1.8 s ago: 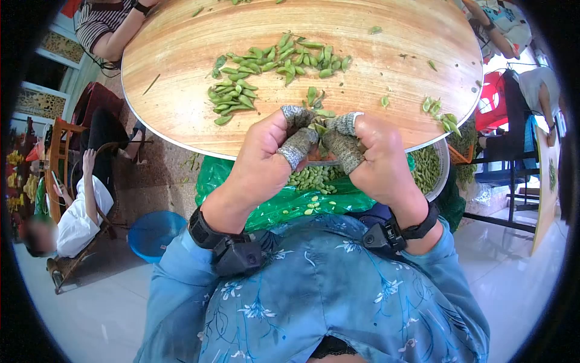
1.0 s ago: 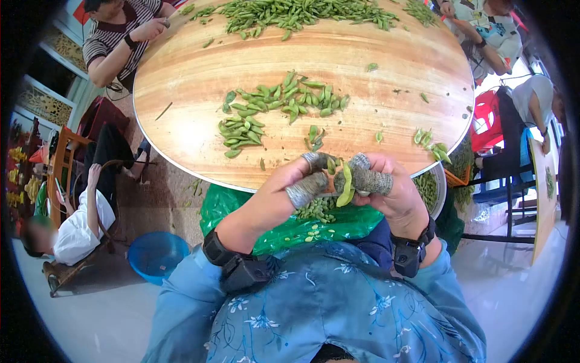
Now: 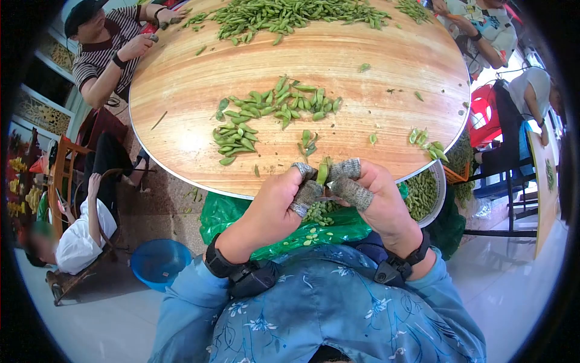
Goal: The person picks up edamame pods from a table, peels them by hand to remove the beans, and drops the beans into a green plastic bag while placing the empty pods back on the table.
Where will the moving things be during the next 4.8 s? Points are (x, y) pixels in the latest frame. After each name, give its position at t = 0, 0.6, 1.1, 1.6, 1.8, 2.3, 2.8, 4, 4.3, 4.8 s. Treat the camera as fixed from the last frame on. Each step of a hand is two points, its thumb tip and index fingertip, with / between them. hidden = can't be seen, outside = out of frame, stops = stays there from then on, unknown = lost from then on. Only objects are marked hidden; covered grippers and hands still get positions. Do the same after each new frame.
left hand: (316, 189)/(317, 180) (312, 191)/(314, 178) (311, 192)/(312, 177) (311, 178)/(318, 181) (314, 190)/(314, 191) (307, 188)/(313, 183) (315, 187)/(316, 180) (311, 180)/(318, 173) (307, 185)/(314, 177) (319, 231)/(330, 226)
right hand: (338, 186)/(327, 181) (328, 180)/(324, 174) (327, 182)/(322, 175) (330, 181)/(325, 174) (330, 182)/(325, 178) (324, 188)/(323, 184) (331, 187)/(326, 183) (337, 180)/(329, 177) (329, 202)/(327, 190) (390, 158)/(390, 142)

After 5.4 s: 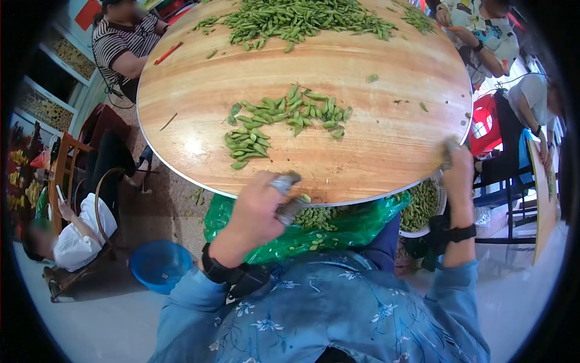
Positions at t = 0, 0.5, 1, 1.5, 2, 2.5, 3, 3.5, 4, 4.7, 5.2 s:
green edamame pod: hidden hidden hidden (300, 156) (327, 169) (325, 188) (332, 183) (332, 185) (331, 185) (330, 188) (325, 186)
left hand: (297, 198)/(298, 182) (228, 153)/(226, 143) (249, 146)/(247, 136) (282, 158)/(277, 147) (311, 184)/(313, 170) (321, 195)/(324, 183) (318, 197)/(320, 182) (318, 200)/(321, 187) (329, 201)/(328, 190) (326, 199)/(323, 183) (317, 178)/(326, 177)
right hand: (452, 157)/(450, 142) (343, 192)/(338, 177) (330, 196)/(328, 181) (331, 173)/(318, 159) (337, 173)/(330, 164) (344, 180)/(336, 173) (348, 187)/(338, 183) (345, 185)/(337, 183) (342, 187)/(337, 182) (338, 190)/(335, 184) (336, 194)/(333, 188)

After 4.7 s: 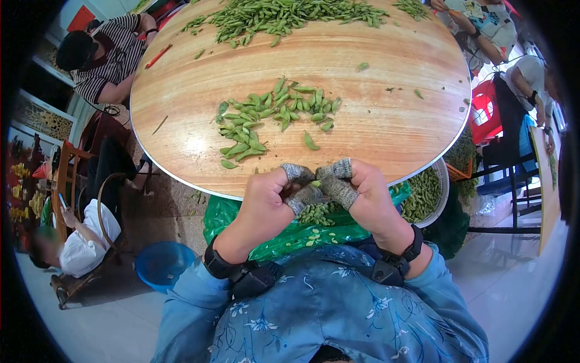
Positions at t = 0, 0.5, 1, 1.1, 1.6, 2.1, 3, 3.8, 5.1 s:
curved green edamame pod: (310, 142) (310, 142) (310, 142) (310, 142) (310, 142) (310, 142) (310, 142) (310, 142) (328, 168)
green edamame pod: hidden hidden (312, 174) (321, 167) (323, 167) (326, 172) (324, 174) (318, 182) hidden
left hand: (313, 195)/(310, 179) (302, 173)/(312, 172) (293, 182)/(305, 166) (289, 181)/(295, 161) (313, 187)/(312, 179) (309, 197)/(307, 189) (312, 194)/(312, 194) (310, 198)/(315, 192) (312, 173)/(311, 166)
right hand: (324, 185)/(321, 180) (322, 189)/(319, 183) (329, 174)/(326, 170) (341, 165)/(337, 165) (341, 175)/(333, 172) (335, 184)/(328, 181) (329, 185)/(327, 182) (325, 195)/(325, 190) (334, 173)/(328, 162)

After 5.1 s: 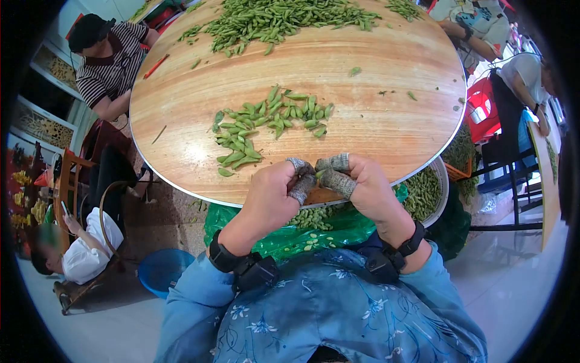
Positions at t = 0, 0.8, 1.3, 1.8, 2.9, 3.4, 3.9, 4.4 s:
curved green edamame pod: (320, 173) (303, 171) (310, 176) (311, 179) (309, 187) (311, 196) (318, 221) hidden
left hand: (305, 179)/(303, 173) (298, 183)/(302, 182) (306, 190)/(305, 189) (307, 194)/(308, 194) (302, 203)/(302, 186) (310, 205)/(309, 199) (318, 231)/(322, 215) (317, 233)/(317, 224)
right hand: (326, 178)/(320, 168) (338, 179)/(329, 168) (324, 185)/(318, 183) (323, 186)/(318, 185) (315, 194)/(312, 190) (318, 205)/(318, 200) (326, 226)/(324, 220) (321, 232)/(320, 226)

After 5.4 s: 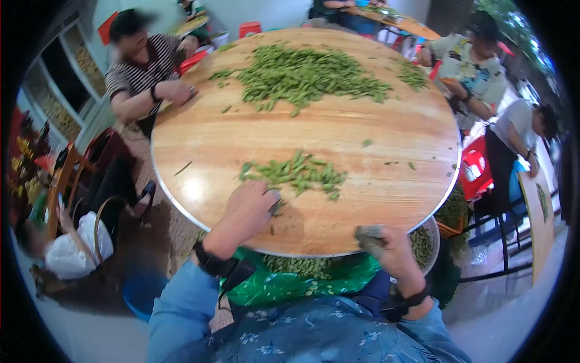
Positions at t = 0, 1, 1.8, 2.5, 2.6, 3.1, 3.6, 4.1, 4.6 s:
green edamame pod: hidden (317, 225) (320, 232) (319, 239) (322, 238) (316, 262) hidden hidden hidden
long green edamame pod: hidden hidden (272, 216) (272, 216) (272, 216) (272, 216) (276, 214) (310, 235) (325, 243)
left hand: (269, 206)/(271, 201) (308, 231)/(302, 224) (305, 245)/(311, 235) (311, 243)/(309, 240) (318, 243)/(318, 243) (311, 267)/(320, 259) (260, 219)/(265, 212) (302, 235)/(300, 231) (297, 233)/(300, 229)
right hand: (362, 242)/(360, 234) (326, 231)/(320, 229) (328, 235)/(325, 232) (328, 242)/(324, 239) (330, 243)/(327, 239) (328, 270)/(325, 263) (403, 244)/(402, 236) (319, 238)/(313, 232) (339, 235)/(333, 230)

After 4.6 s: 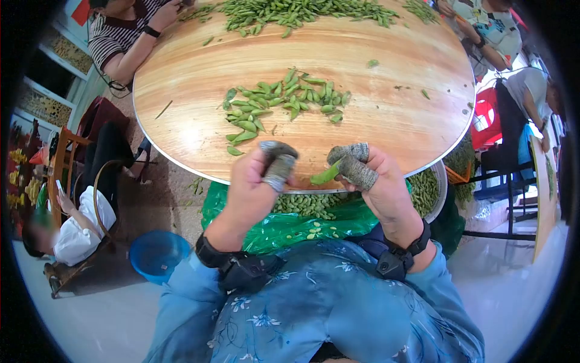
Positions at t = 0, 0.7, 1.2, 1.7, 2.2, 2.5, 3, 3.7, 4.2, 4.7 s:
green edamame pod: hidden hidden hidden hidden hidden (309, 154) (322, 168) (329, 172) (327, 172) (338, 208)
left hand: (291, 163)/(294, 157) (260, 151)/(252, 140) (242, 129)/(240, 125) (237, 126)/(238, 114) (240, 113)/(239, 106) (299, 158)/(296, 147) (318, 186)/(316, 180) (311, 190)/(316, 175) (318, 178)/(320, 184) (321, 216)/(326, 202)
right hand: (345, 164)/(337, 158) (447, 158)/(451, 144) (367, 165)/(363, 152) (351, 173)/(346, 160) (336, 175)/(330, 159) (318, 169)/(312, 153) (333, 178)/(331, 164) (338, 175)/(333, 177) (333, 182)/(331, 175) (353, 208)/(350, 200)

